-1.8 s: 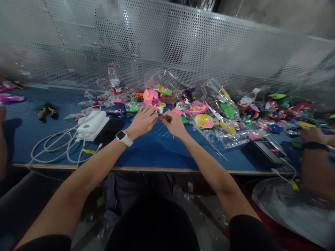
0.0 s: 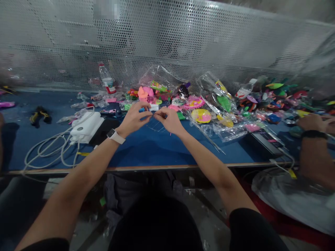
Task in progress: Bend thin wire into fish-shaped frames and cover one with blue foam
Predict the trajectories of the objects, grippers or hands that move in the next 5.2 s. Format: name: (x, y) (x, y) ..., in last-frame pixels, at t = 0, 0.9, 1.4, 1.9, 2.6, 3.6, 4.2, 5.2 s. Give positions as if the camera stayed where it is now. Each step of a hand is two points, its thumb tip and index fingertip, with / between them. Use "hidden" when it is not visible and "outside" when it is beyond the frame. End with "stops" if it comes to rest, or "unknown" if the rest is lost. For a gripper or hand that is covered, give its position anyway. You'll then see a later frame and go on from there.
fish-shaped wire frame: (159, 125) (158, 126) (159, 127) (156, 127) (153, 126) (153, 133) stops
short thin wire: hidden hidden hidden hidden hidden (156, 126) (190, 126) (192, 125)
left hand: (150, 116)/(152, 118) (153, 120)/(153, 119) (151, 114)/(157, 113) (151, 110)/(150, 106) (147, 107)/(146, 112) (147, 116)/(145, 120) (140, 119)/(140, 117) (117, 118)/(114, 113)
right hand: (152, 115)/(154, 118) (154, 118)/(155, 119) (153, 114)/(155, 118) (153, 113)/(155, 118) (152, 110)/(154, 117) (153, 131)/(156, 129) (190, 128)/(192, 127) (194, 125)/(198, 126)

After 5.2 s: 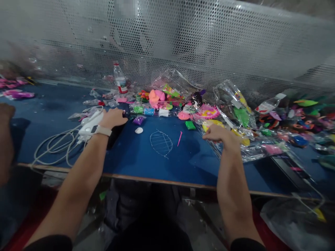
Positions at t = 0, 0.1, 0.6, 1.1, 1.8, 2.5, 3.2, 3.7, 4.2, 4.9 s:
dark blue wire cutters: (124, 109) (123, 111) (125, 110) (134, 94) (154, 114) (157, 118) (162, 118) (162, 118) (161, 123) (163, 122)
short thin wire: (203, 138) (201, 138) (189, 117) (180, 114) (174, 115) (168, 116) (168, 119) (168, 120) stops
left hand: (126, 120)/(123, 114) (124, 120)/(123, 114) (123, 115)/(125, 113) (134, 100)/(135, 98) (160, 115)/(162, 118) (163, 123)/(158, 117) (157, 124)/(156, 121) (156, 126)/(155, 122) (163, 127)/(157, 128) (166, 129)/(153, 133)
right hand: (204, 138)/(209, 140) (201, 137)/(206, 140) (187, 116)/(191, 117) (182, 115)/(179, 115) (162, 125)/(161, 121) (172, 121)/(164, 118) (169, 124)/(165, 122) (170, 123)/(164, 122) (170, 122)/(168, 118) (170, 122)/(167, 120)

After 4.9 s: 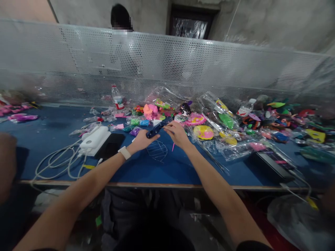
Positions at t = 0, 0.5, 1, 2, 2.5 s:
dark blue wire cutters: (157, 129) (148, 131) (118, 109) (124, 122) (124, 122)
short thin wire: (163, 127) (164, 122) (161, 124) (156, 129) (159, 128)
left hand: (160, 136)/(148, 140) (154, 134)/(149, 133) (124, 113)/(114, 111) (150, 126)/(151, 125) (154, 131)/(155, 132)

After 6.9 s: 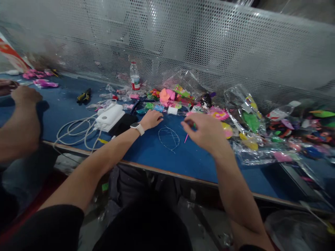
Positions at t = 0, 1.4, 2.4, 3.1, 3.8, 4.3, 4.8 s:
dark blue wire cutters: (137, 107) (137, 105) (135, 78) (144, 92) (161, 104) (173, 112) (170, 111)
long thin wire: hidden (219, 147) (220, 150) (214, 132) (179, 100) (180, 105) (180, 104)
left hand: (162, 120)/(163, 120) (137, 108)/(133, 105) (137, 88)/(136, 88) (139, 87)/(156, 99) unknown

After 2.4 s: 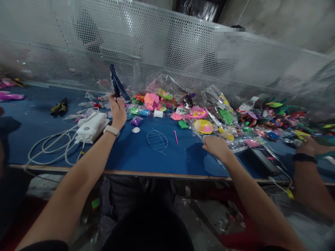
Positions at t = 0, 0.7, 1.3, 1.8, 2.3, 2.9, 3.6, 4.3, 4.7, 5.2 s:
dark blue wire cutters: (117, 85) (128, 98) (146, 108) (159, 116) (157, 115) (157, 116) (156, 116) (156, 117) (156, 117) (159, 117)
long thin wire: (205, 145) (197, 130) (163, 104) (164, 108) (164, 108) (164, 113) (162, 114) (163, 114) (162, 114) (165, 113)
left hand: (120, 95)/(119, 94) (122, 94)/(141, 105) unknown
right hand: (205, 144)/(207, 143) (197, 130)/(195, 130) (164, 107)/(161, 106) (164, 108)/(160, 109) (165, 107)/(161, 106) (161, 111)/(165, 107) (160, 113)/(161, 116) (161, 115)/(167, 111) (161, 114)/(166, 109) (164, 112)/(166, 110)

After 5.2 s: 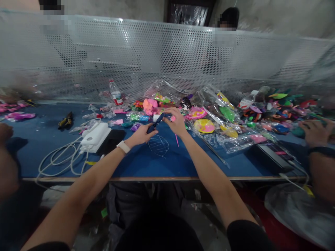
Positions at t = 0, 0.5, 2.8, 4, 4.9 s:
dark blue wire cutters: (157, 122) (157, 123) (126, 116) (120, 118) (120, 118)
long thin wire: (163, 117) (164, 117) (160, 114) (157, 122) (149, 128)
left hand: (158, 131)/(156, 130) (159, 132)/(155, 134) (134, 118)/(130, 112) (153, 126)/(151, 131) (152, 127)/(151, 130)
right hand: (161, 116)/(163, 114) (161, 118)/(160, 121) (161, 115)/(158, 115) (164, 120)/(162, 121) (162, 119)/(158, 120)

